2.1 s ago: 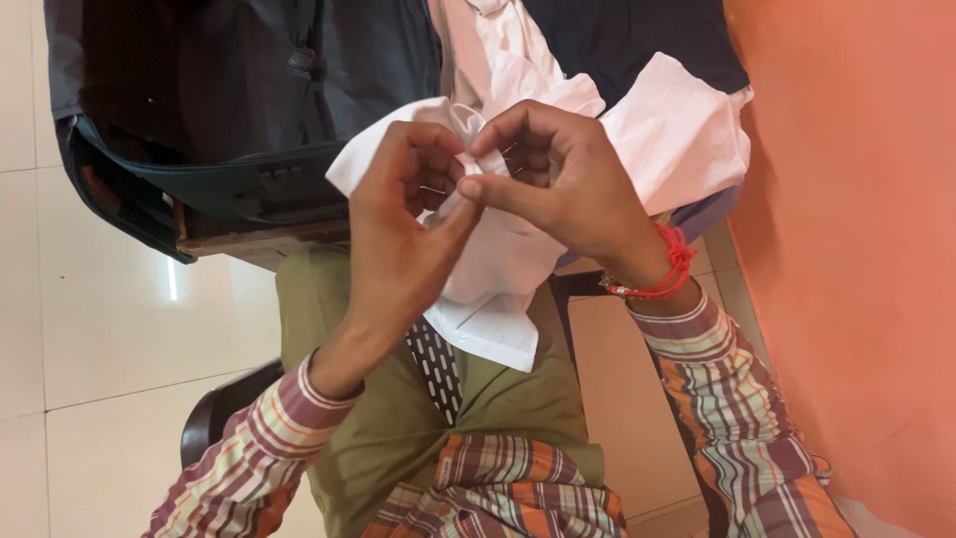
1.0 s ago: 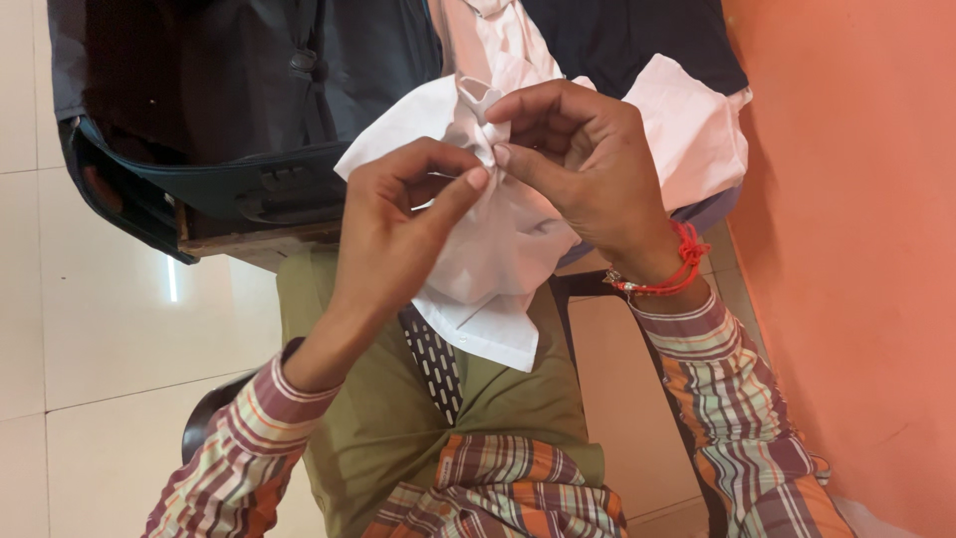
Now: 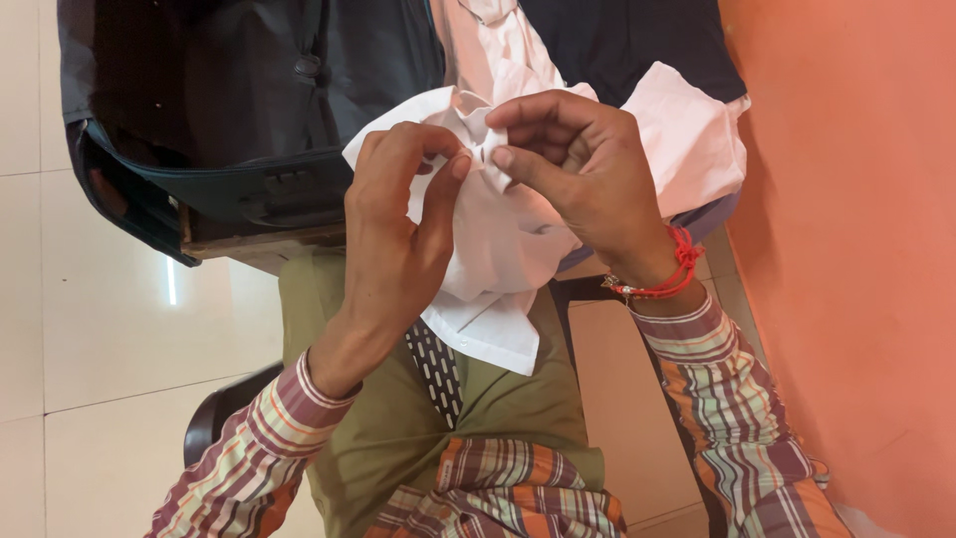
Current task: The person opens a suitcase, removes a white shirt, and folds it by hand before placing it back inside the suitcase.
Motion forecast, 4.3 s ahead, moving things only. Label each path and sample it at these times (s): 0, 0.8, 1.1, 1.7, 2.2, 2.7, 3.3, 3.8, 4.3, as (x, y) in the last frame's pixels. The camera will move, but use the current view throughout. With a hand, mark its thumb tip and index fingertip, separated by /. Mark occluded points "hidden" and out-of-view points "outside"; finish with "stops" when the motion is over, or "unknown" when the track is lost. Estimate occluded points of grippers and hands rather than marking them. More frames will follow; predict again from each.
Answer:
white button-up shirt: (500, 239) (499, 240) (500, 240) (495, 243) (484, 247) (479, 248) (480, 249) (491, 241) (488, 241)
right hand: (498, 156)/(496, 121) (516, 147)/(497, 117) (504, 162)/(507, 77) (487, 177)/(503, 72) (474, 177)/(493, 92) (473, 165)/(485, 119) (474, 165)/(501, 118) (488, 164)/(515, 116) (481, 164)/(507, 130)

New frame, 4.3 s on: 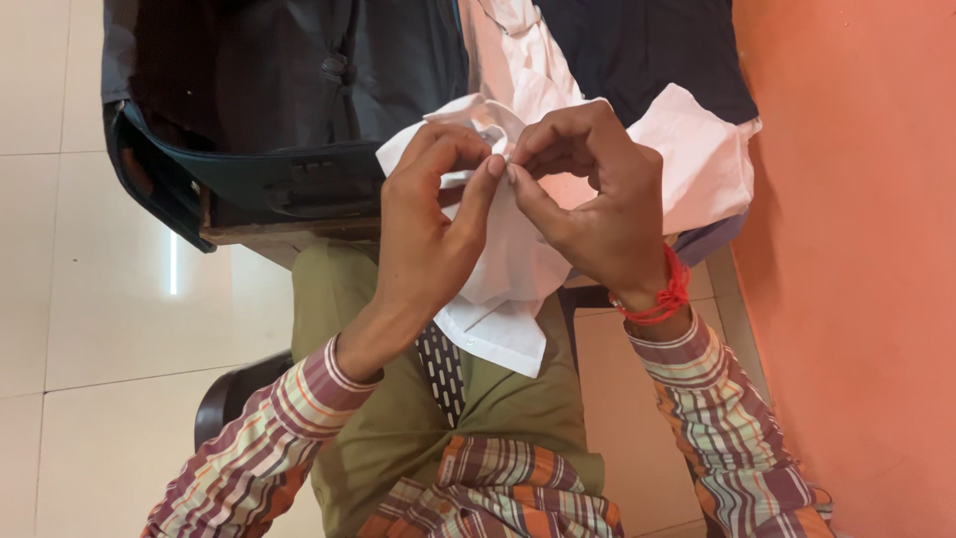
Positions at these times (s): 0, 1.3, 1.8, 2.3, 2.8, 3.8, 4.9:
left hand: (498, 160)/(494, 161) (493, 183)/(474, 153) (499, 182)/(510, 178) (482, 171)/(474, 173) (475, 155)/(467, 155) (518, 202)/(508, 178) (528, 204)/(512, 180)
right hand: (511, 169)/(540, 138) (503, 182)/(504, 165) (537, 178)/(517, 139) (529, 172)/(542, 153) (543, 189)/(530, 144) (550, 196)/(539, 140) (544, 180)/(546, 135)

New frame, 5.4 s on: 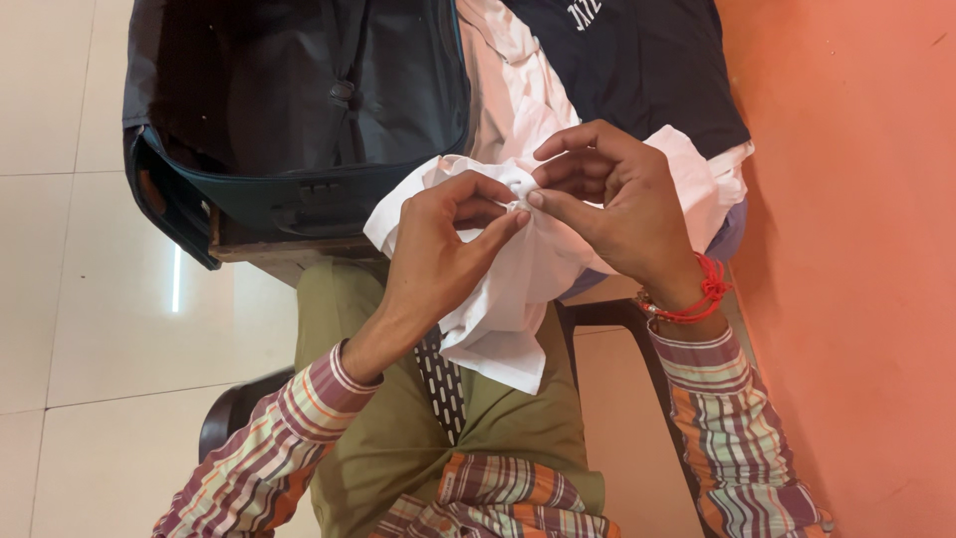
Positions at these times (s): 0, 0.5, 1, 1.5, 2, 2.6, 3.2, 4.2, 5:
left hand: (523, 216)/(511, 202) (519, 217)/(505, 211) (508, 211)/(503, 202) (497, 202)/(495, 192) (501, 197)/(497, 187) (502, 204)/(499, 190) (496, 195)/(487, 187) (497, 196)/(494, 200) (505, 195)/(481, 164)
right hand: (537, 198)/(544, 155) (551, 200)/(544, 156) (526, 213)/(525, 168) (506, 203)/(509, 166) (521, 207)/(518, 184) (528, 203)/(521, 188) (515, 205)/(514, 186) stops

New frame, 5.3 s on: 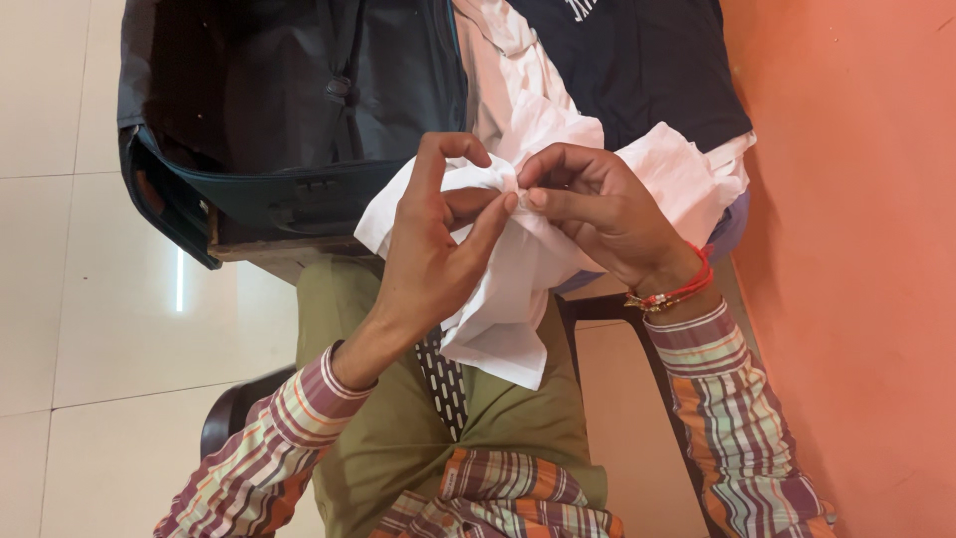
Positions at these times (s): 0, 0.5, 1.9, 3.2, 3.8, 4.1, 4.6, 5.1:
white button-up shirt: (523, 251) (509, 238) (531, 246) (529, 246) (526, 247) (524, 240) (519, 252) (514, 242)
left hand: (507, 197)/(479, 163) (455, 156)/(453, 123) (523, 214)/(526, 202) (514, 210)/(498, 181) (509, 202)/(505, 174) (508, 201)/(495, 168) (500, 205)/(490, 173) (502, 202)/(487, 175)
right hand: (537, 197)/(526, 182) (523, 202)/(546, 174) (537, 192)/(511, 164) (529, 196)/(534, 167) (531, 184)/(540, 162) (542, 181)/(550, 154) (514, 201)/(527, 165) (523, 190)/(539, 152)

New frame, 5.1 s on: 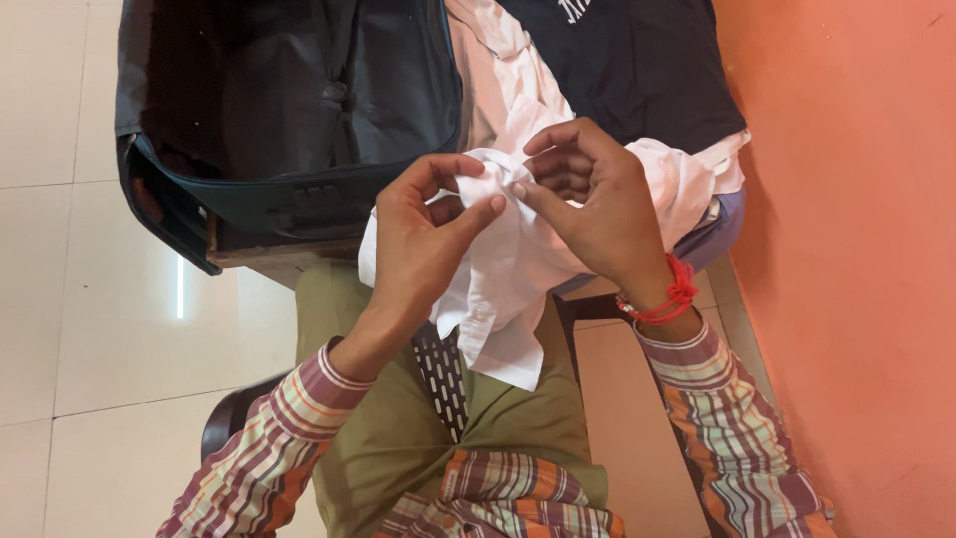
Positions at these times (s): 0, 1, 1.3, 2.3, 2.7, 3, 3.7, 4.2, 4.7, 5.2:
left hand: (498, 202)/(483, 175) (498, 206)/(501, 190) (497, 209)/(493, 193) (495, 199)/(493, 178) (495, 200)/(491, 183) (486, 197)/(486, 184) (478, 186)/(462, 163) (477, 194)/(450, 154) (461, 174)/(459, 149) (461, 189)/(466, 128)
right hand: (519, 190)/(535, 152) (529, 179)/(548, 142) (509, 192)/(523, 159) (532, 196)/(532, 163) (525, 195)/(524, 167) (506, 203)/(514, 170) (488, 203)/(504, 165) (497, 215)/(498, 178) (499, 233)/(515, 198) (490, 246)/(525, 219)

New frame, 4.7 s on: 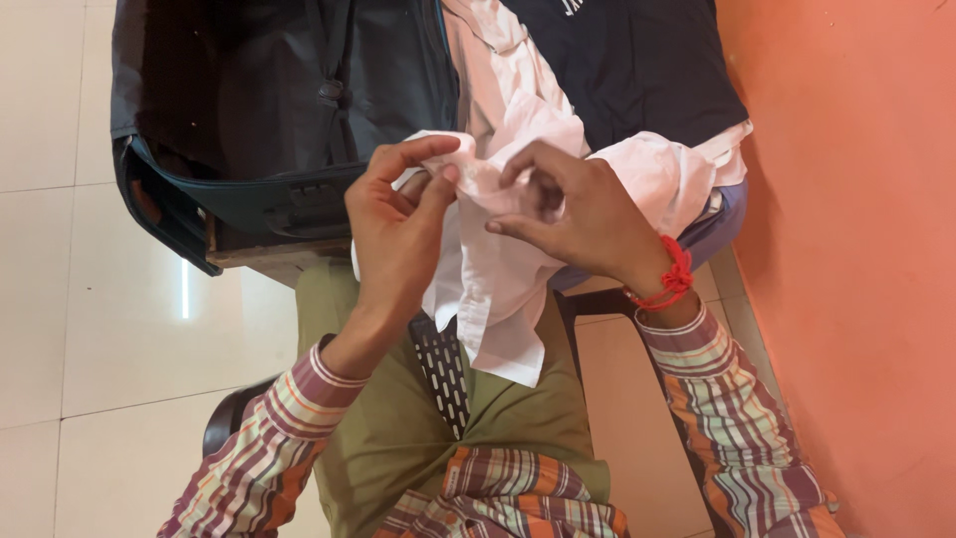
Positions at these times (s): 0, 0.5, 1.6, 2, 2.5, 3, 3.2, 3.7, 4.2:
white button-up shirt: (499, 247) (492, 230) (522, 239) stops
left hand: (455, 168)/(452, 143) (456, 184)/(459, 122) (519, 218)/(509, 212) (503, 207)/(487, 209) (515, 215)/(519, 213) (504, 200)/(485, 215) (504, 200)/(482, 219) (510, 205)/(487, 207) (505, 201)/(483, 205)
right hand: (495, 228)/(511, 192) (486, 241)/(520, 213) (552, 190)/(541, 151) (562, 208)/(549, 187) (530, 197)/(543, 167) (529, 198)/(540, 162) (531, 202)/(539, 162) (531, 198)/(536, 155) (532, 194)/(533, 151)

